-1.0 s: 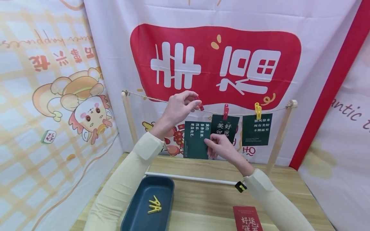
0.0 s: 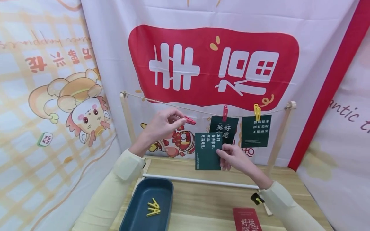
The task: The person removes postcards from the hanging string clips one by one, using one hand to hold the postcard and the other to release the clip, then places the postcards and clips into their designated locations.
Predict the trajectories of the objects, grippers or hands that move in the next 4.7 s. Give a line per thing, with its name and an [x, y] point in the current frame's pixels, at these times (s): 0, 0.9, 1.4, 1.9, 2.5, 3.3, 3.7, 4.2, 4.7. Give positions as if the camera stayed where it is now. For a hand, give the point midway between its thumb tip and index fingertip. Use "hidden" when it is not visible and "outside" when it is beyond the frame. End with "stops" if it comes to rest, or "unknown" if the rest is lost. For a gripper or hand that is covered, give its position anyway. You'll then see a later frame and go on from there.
green postcard with vertical text: [208, 151] [225, 170] [233, 182] [238, 195] [242, 208] [249, 215] [247, 217] stops
red clothespin: [190, 121] [167, 148] [160, 165] [152, 177] [154, 197] [155, 215] [153, 217] stops
left hand: [184, 121] [162, 146] [154, 162] [149, 171] [151, 196] [151, 215] [150, 216] [147, 219] [148, 215]
right hand: [216, 154] [233, 171] [239, 182] [243, 195] [248, 210] [257, 222] [256, 225] unknown

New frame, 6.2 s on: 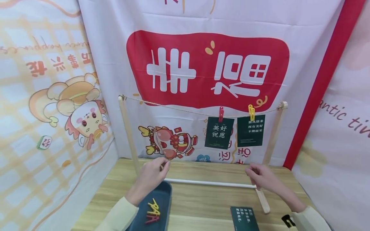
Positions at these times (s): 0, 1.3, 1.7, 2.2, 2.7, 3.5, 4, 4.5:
left hand: [167, 163] [210, 115] [217, 109] [217, 110] [219, 111] [224, 111] [222, 109] [221, 102]
right hand: [242, 174] [225, 141] [223, 140] [221, 143] [221, 143] [223, 144] [221, 144] [220, 145]

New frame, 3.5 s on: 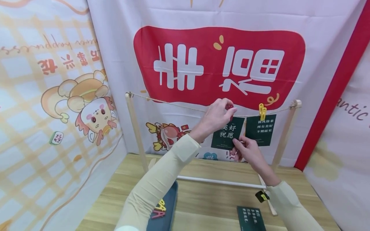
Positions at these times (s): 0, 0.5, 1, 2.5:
green postcard with four large characters: [227, 133] [225, 133] [223, 135] [230, 177]
red clothespin: [231, 116] [228, 113] [229, 107] [193, 147]
left hand: [232, 109] [230, 108] [229, 100] [185, 149]
right hand: [231, 143] [229, 143] [227, 145] [236, 185]

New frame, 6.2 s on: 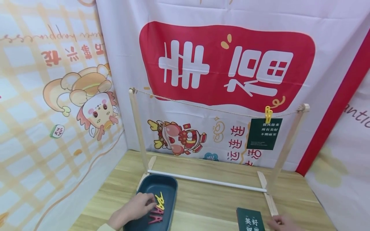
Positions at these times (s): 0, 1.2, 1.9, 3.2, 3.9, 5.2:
left hand: [154, 204] [176, 148] [205, 116] [270, 108] [274, 114] [270, 103]
right hand: [267, 224] [280, 158] [277, 138] [266, 139] [266, 139] [266, 146]

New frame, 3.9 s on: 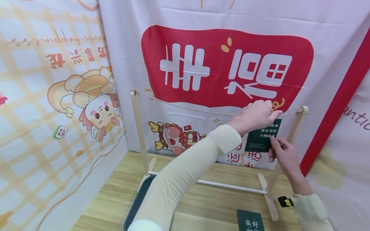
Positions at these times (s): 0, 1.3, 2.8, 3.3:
green postcard with three text rows: [262, 136] [261, 140] [258, 175] [255, 196]
yellow clothespin: hidden [269, 110] [224, 128] [205, 138]
left hand: [273, 116] [270, 105] [221, 130] [202, 138]
right hand: [266, 141] [266, 147] [264, 183] [261, 202]

